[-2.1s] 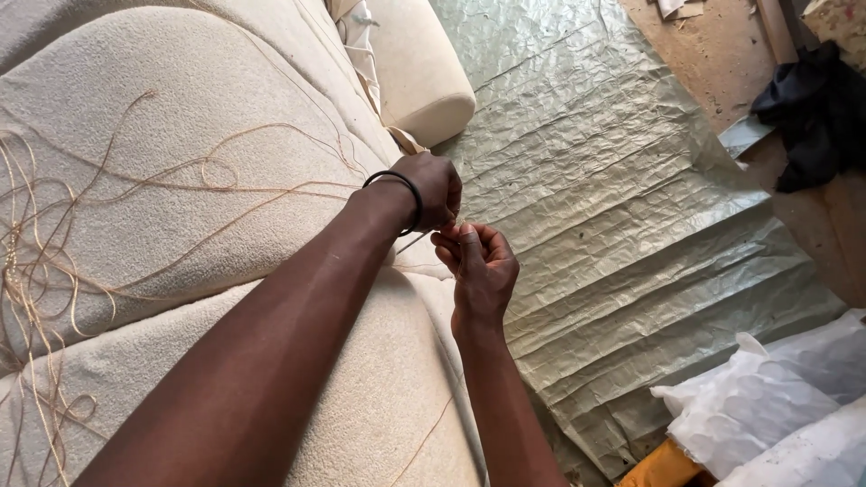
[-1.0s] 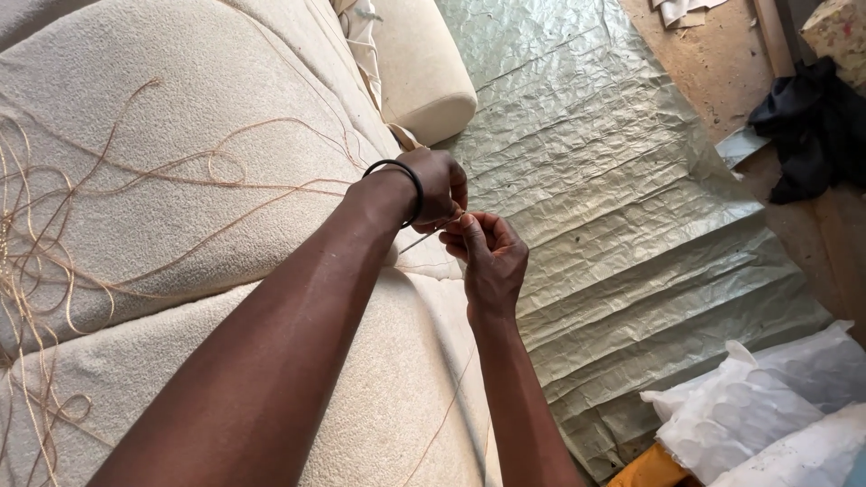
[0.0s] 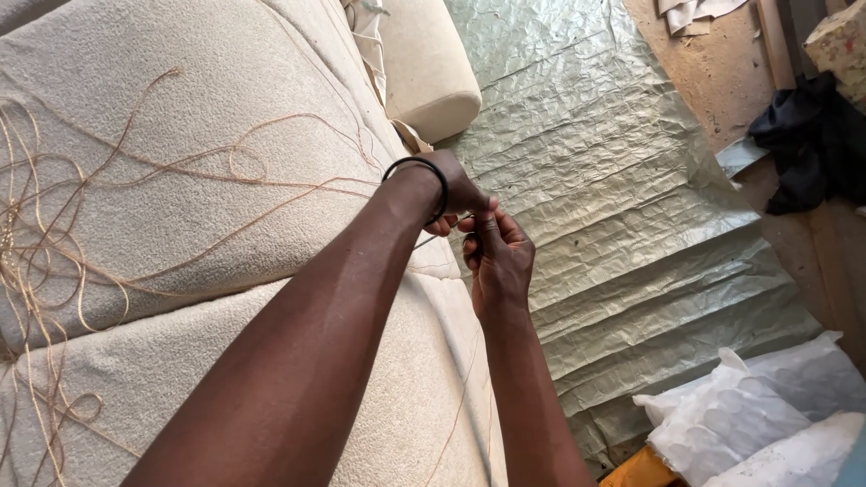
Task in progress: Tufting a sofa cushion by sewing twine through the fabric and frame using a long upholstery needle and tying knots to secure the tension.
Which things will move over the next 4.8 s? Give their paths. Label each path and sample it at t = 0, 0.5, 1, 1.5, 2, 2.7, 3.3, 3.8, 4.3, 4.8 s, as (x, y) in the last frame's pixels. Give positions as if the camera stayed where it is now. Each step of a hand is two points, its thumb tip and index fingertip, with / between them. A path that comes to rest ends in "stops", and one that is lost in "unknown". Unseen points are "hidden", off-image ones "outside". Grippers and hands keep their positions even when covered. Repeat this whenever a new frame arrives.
strand of tan twine: (484, 211) (479, 213) (480, 212) (480, 216) (478, 218) (482, 230) stops
left hand: (494, 202)/(463, 206) (497, 207)/(467, 211) (500, 202)/(473, 205) (497, 205)/(473, 209) (494, 209)/(472, 212) (497, 212)/(478, 215) (495, 217)/(479, 220) (494, 217)/(481, 219) stops
right hand: (484, 207)/(474, 207) (486, 208)/(488, 201) (490, 210)/(487, 199) (502, 222)/(488, 217) (483, 222)/(479, 227) (485, 233)/(490, 233) stops

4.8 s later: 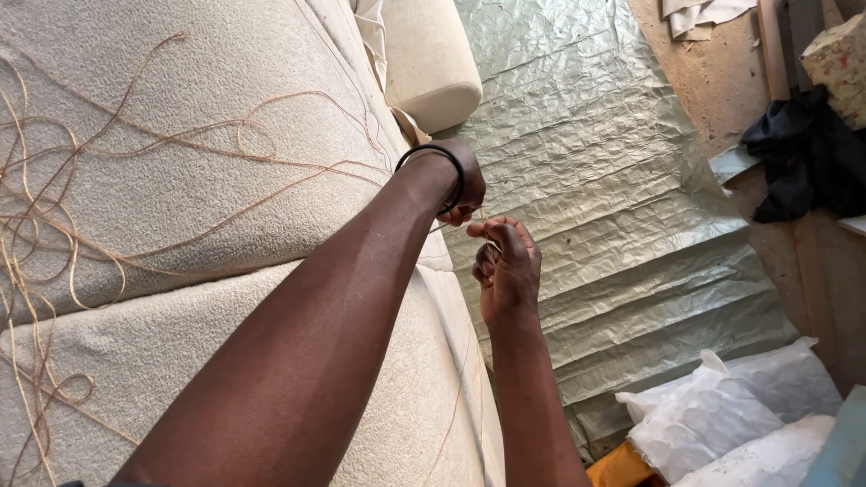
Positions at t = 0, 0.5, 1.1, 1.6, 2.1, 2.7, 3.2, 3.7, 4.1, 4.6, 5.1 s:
strand of tan twine: (483, 219) (485, 216) (482, 214) (479, 209) (475, 205) (471, 183) (391, 134) hidden hidden hidden hidden
left hand: (492, 205)/(482, 207) (491, 206)/(484, 209) (484, 210)/(480, 212) (475, 208)/(474, 213) (483, 192)/(478, 195) (471, 95)/(455, 92) outside (276, 242)/(245, 170) (188, 362)/(160, 324) outside/(3, 315) (220, 317)/(243, 304)
right hand: (488, 223)/(491, 224) (487, 217)/(488, 217) (484, 215)/(485, 218) (479, 206)/(478, 210) (488, 204)/(479, 203) (481, 206)/(472, 195) (479, 198)/(476, 208) (467, 197)/(464, 207) (468, 161)/(507, 133) outside (128, 369)/(189, 346)

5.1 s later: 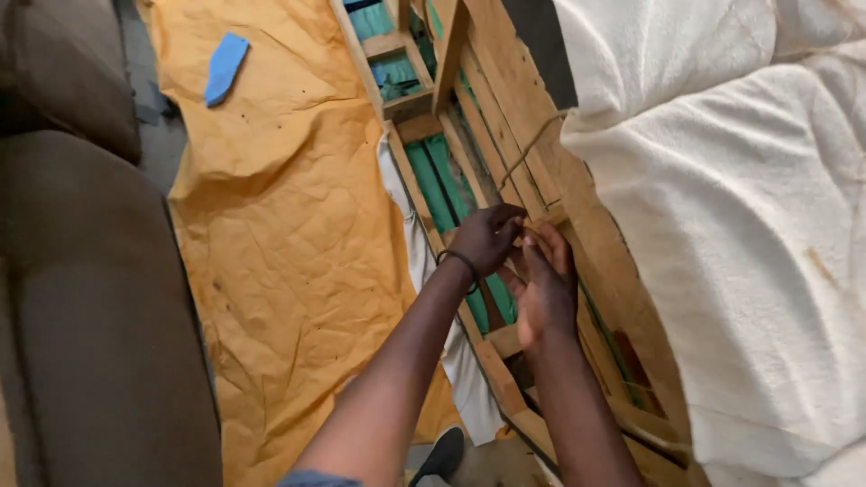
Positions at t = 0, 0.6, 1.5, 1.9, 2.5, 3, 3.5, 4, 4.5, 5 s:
long metal upholstery needle: hidden hidden (479, 251) (441, 304) (464, 323) (831, 151) outside hidden hidden hidden
left hand: (520, 214)/(523, 207) (545, 237)/(546, 232) (390, 310)/(375, 321) (463, 283)/(460, 298) (505, 272)/(506, 267) (669, 235)/(670, 204) outside/(860, 111) outside outside (863, 92)/(839, 99)
right hand: (530, 234)/(542, 225) (557, 247)/(564, 252) (425, 281)/(414, 286) unknown

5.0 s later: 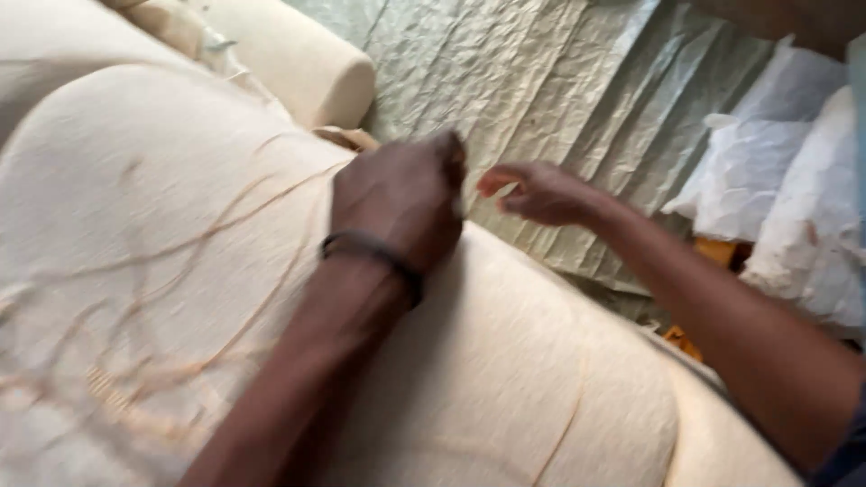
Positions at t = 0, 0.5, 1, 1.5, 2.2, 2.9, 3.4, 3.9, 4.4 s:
long metal upholstery needle: hidden hidden hidden (322, 72) outside outside (363, 43) (361, 110) (382, 149)
strand of tan twine: hidden (448, 210) (476, 200) (524, 163) (560, 142) (235, 55) (438, 209) (430, 213) (447, 217)
left hand: (448, 174)/(447, 175) (453, 177)/(445, 172) (454, 176)/(461, 187) (546, 89)/(540, 104) (542, 132)/(543, 138) outside (444, 149)/(429, 130) (507, 135)/(493, 143) (507, 165)/(508, 164)
right hand: (502, 205)/(478, 193) (490, 209)/(450, 186) (482, 182)/(477, 193) (525, 161)/(527, 163) (574, 135)/(574, 119) (500, 165)/(474, 131) (452, 221)/(443, 221) (449, 211)/(428, 207) (445, 220)/(442, 213)

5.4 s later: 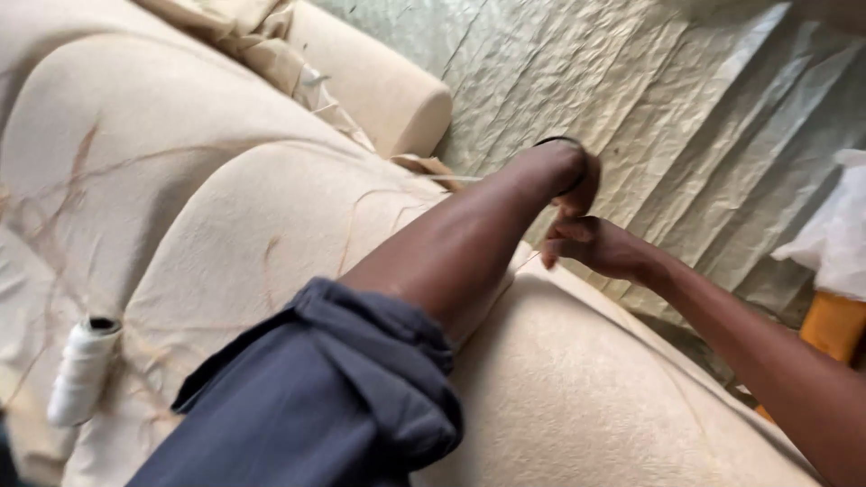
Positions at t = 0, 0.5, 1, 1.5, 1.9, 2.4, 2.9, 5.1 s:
long metal upholstery needle: (447, 177) (447, 180) (521, 174) (604, 166) (660, 130) (753, 71) hidden (681, 231)
strand of tan twine: (530, 260) (619, 214) (699, 136) (561, 225) (631, 171) (512, 232) hidden (542, 190)
left hand: (577, 211)/(573, 212) (592, 224)/(588, 244) (643, 139)/(612, 157) (629, 4)/(659, 52) (644, 147)/(600, 145) (629, 169)/(583, 215) (522, 236)/(516, 222) unknown
right hand: (547, 248)/(547, 254) (636, 221)/(638, 228) (743, 110)/(742, 111) (628, 120)/(620, 84) (667, 116)/(657, 107) (831, 44)/(822, 48) (746, 102)/(736, 81) (546, 310)/(562, 302)

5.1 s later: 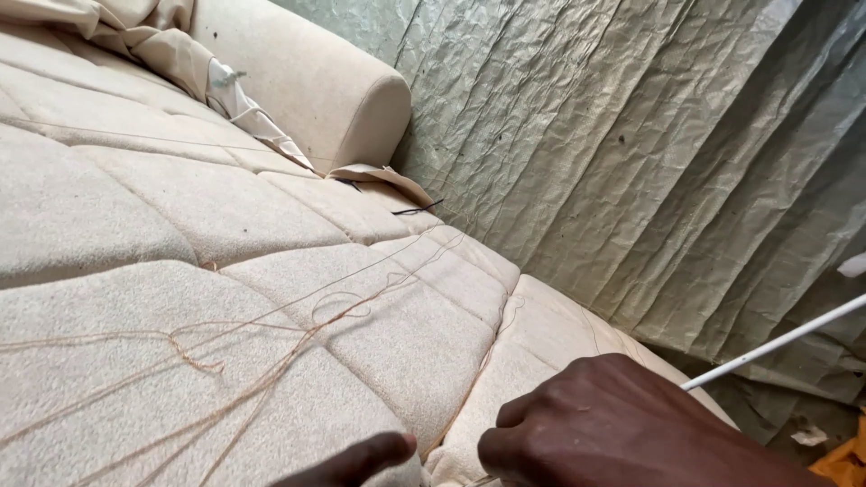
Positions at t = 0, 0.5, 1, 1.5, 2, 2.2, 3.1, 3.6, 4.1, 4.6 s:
long metal upholstery needle: (758, 352) (743, 295) (673, 282) (499, 456) (660, 297) (681, 311) (554, 401) (502, 438) hidden hidden
strand of tan twine: (467, 392) (467, 392) (467, 392) (467, 392) (467, 392) (467, 392) (467, 392) (484, 370) (589, 403) hidden
right hand: (518, 485)/(546, 472) (517, 472)/(564, 459) (490, 462)/(492, 467) (550, 419)/(540, 444) (514, 410)/(513, 434) (523, 427)/(513, 441) (503, 388)/(507, 401) (498, 361)/(494, 359) (572, 453)/(586, 443) unknown

